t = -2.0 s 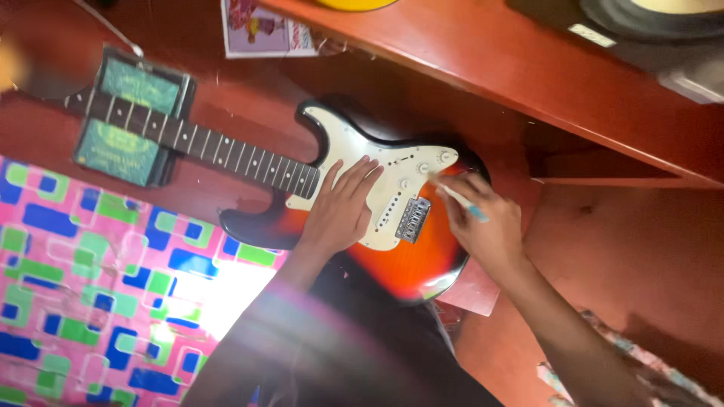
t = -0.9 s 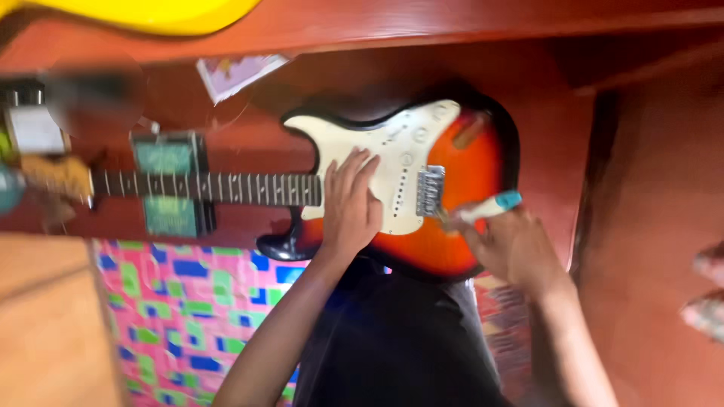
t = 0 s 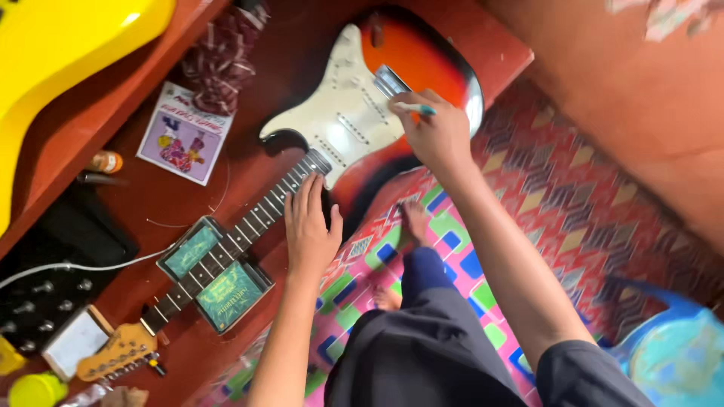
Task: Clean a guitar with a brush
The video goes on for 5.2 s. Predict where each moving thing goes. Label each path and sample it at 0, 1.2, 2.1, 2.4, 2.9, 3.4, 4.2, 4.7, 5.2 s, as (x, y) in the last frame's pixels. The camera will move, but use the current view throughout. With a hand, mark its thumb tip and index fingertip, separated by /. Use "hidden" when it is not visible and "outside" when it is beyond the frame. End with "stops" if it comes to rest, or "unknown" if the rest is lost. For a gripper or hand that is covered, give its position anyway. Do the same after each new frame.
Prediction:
sunburst electric guitar with black back: (334, 149) (319, 157) (330, 161) (327, 157) (333, 152) (334, 151) (332, 150) (332, 145) (327, 155)
small paintbrush with white and teal handle: (409, 107) (284, 111) (377, 21) (388, 1) (394, 26) (370, 35) (417, 63) (406, 88) (361, 157)
left hand: (336, 205)/(322, 173) (292, 164)/(295, 174) (292, 166)/(297, 179) (312, 166)/(296, 159) (333, 155)/(308, 149) (332, 156)/(306, 150) (330, 155)/(303, 150) (323, 173)/(305, 152) (297, 228)/(305, 203)
right hand: (385, 124)/(389, 114) (301, 119)/(301, 116) (379, 37)/(382, 34) (373, 36)/(368, 33) (399, 45)/(389, 49) (370, 40)/(386, 35) (406, 82)/(399, 85) (395, 104)/(389, 105) (360, 165)/(356, 169)

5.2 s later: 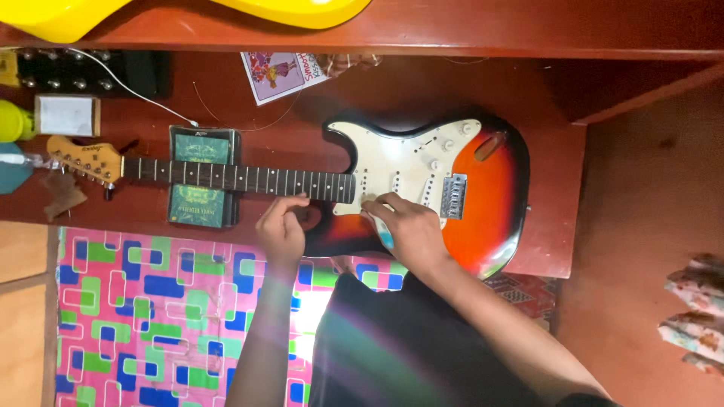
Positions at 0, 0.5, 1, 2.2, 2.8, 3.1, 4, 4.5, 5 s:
sunburst electric guitar with black back: (362, 189) (362, 189) (361, 189) (361, 187) (364, 189) (362, 189) (330, 185) (368, 187) (366, 188)
small paintbrush with white and teal handle: (379, 223) (321, 236) (394, 239) (581, 174) (435, 202) (422, 184) (316, 217) (294, 243) (290, 242)
left hand: (289, 215)/(311, 206) (285, 233)/(290, 227) (283, 206)/(282, 177) (286, 206)/(284, 170) (291, 212)/(287, 171) (258, 196)/(272, 172) (236, 185)/(225, 158) (271, 193)/(267, 166) (261, 185)/(260, 168)
right hand: (372, 229)/(368, 226) (308, 236)/(309, 231) (373, 223)/(392, 240) (533, 159)/(535, 172) (415, 191)/(416, 188) (411, 175)/(409, 171) (299, 201)/(304, 195) (301, 251)/(300, 233) (300, 246)/(306, 231)

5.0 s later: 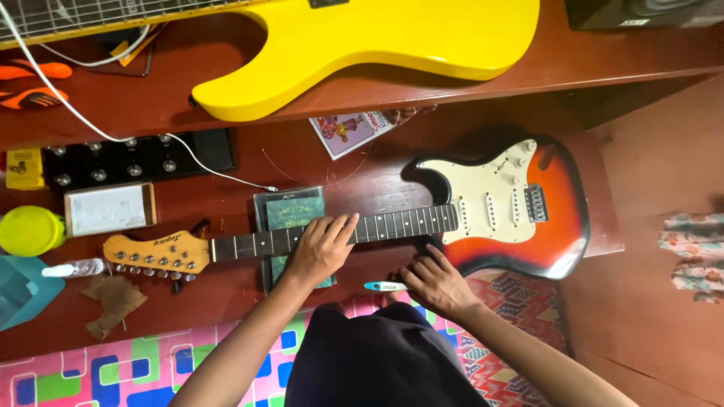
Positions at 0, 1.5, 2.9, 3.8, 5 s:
sunburst electric guitar with black back: (455, 217) (532, 228) (453, 211) (446, 213) (450, 208)
small paintbrush with white and teal handle: (394, 286) (471, 211) (383, 148) (450, 166) (479, 203)
left hand: (354, 237)/(356, 220) (396, 255)/(376, 241) (360, 243)/(341, 221) (357, 244)/(346, 215) (420, 234)/(415, 224)
right hand: (405, 287)/(406, 271) (477, 214)/(490, 190) (394, 173)/(390, 154) (442, 180)/(443, 191) (472, 192)/(469, 196)

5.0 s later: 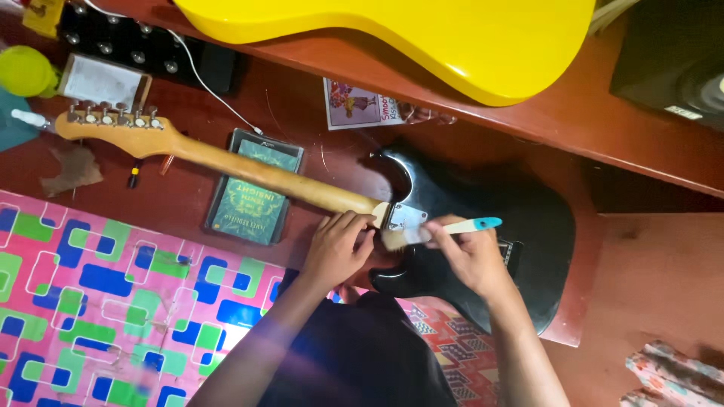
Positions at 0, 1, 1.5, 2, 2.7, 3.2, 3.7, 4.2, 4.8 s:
small paintbrush with white and teal handle: (441, 230) (462, 225) (413, 225) (442, 234) (477, 241) (426, 228) (419, 211) (445, 226) (434, 238)
left hand: (372, 235)/(373, 224) (382, 227)/(387, 212) (381, 225)/(394, 205) (381, 229)/(395, 204) (382, 237)/(396, 203) (387, 240)/(394, 201) (385, 236)/(388, 188) (375, 196)/(371, 199) (372, 193)/(363, 200)
right hand: (439, 216)/(435, 219) (447, 220)/(442, 225) (417, 214)/(415, 207) (434, 222)/(432, 224) (452, 239)/(451, 233) (433, 219)/(428, 211) (414, 200)/(411, 202) (435, 223)/(428, 221) (429, 229)/(426, 230)

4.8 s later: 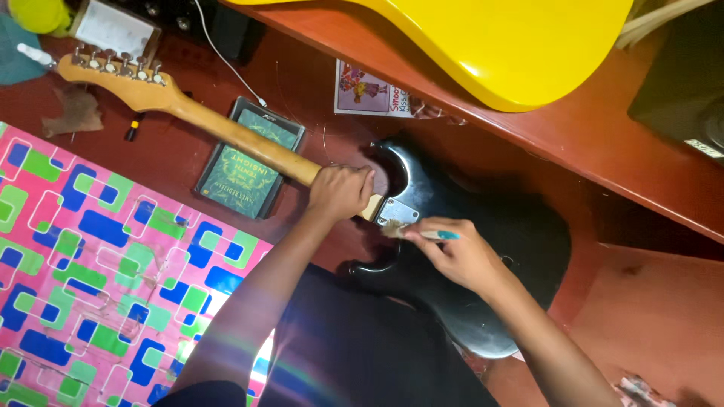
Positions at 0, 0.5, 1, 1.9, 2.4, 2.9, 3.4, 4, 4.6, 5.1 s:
sunburst electric guitar with black back: (402, 220) (400, 221) (401, 222) (402, 222) (404, 226) (402, 221) (402, 217) (404, 221) (395, 220) (384, 218)
small paintbrush with white and teal handle: (421, 233) (407, 193) (402, 171) (377, 121) (390, 121) (435, 149) (477, 175) (617, 240) (611, 311) (581, 343)
left hand: (370, 177)/(360, 184) (369, 174)/(363, 180) (370, 182)/(370, 167) (351, 154)/(362, 127) (359, 159)/(371, 133) (357, 156)/(368, 128) (351, 154)/(370, 133) (353, 156)/(374, 148) (353, 154)/(369, 149) (349, 153)/(363, 150)
right hand: (417, 223)/(415, 223) (395, 198)/(395, 199) (392, 188)/(387, 179) (365, 127)/(379, 138) (379, 136)/(389, 131) (420, 98)/(426, 104) (491, 152)/(496, 165) (603, 232)/(605, 244) (594, 297)/(584, 301) (581, 332)/(571, 326)

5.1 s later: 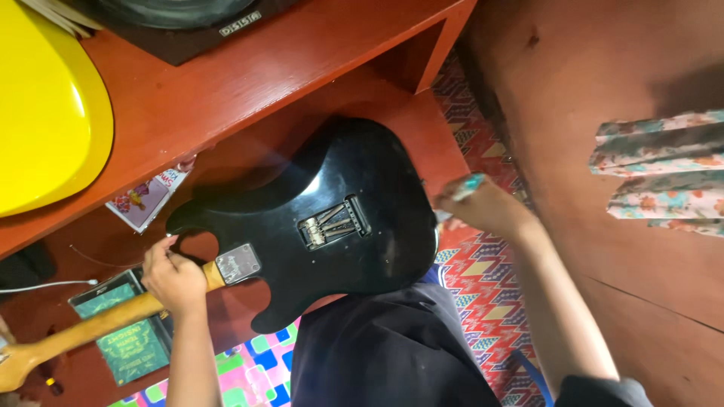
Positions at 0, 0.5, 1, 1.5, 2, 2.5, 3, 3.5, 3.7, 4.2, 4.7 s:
sunburst electric guitar with black back: (260, 256) (253, 255) (248, 243) (251, 234) (250, 245) (253, 245) (246, 248) (249, 248) (244, 259) stops
small paintbrush with white and teal handle: (456, 199) (457, 280) (313, 340) (314, 362) (246, 345) (220, 349) (218, 307) (232, 304) (223, 317) (242, 294) (232, 293)
left hand: (169, 254)/(176, 241) (172, 253)/(180, 239) (197, 256)/(192, 236) (206, 254)/(206, 250) (205, 275)/(208, 257) (209, 271)/(206, 255) (197, 273)/(192, 261) (201, 272)/(192, 258) (185, 281)/(170, 264) (203, 335)/(196, 319) (223, 331)/(213, 315)
right hand: (444, 193)/(440, 192) (439, 270)/(438, 270) (321, 328)/(326, 323) (289, 353)/(288, 345) (228, 353)/(235, 343) (231, 364)/(229, 346) (236, 325)/(248, 308) (222, 294)/(222, 298) (220, 331)/(223, 326) (238, 280)/(240, 285) (238, 297)/(240, 283)

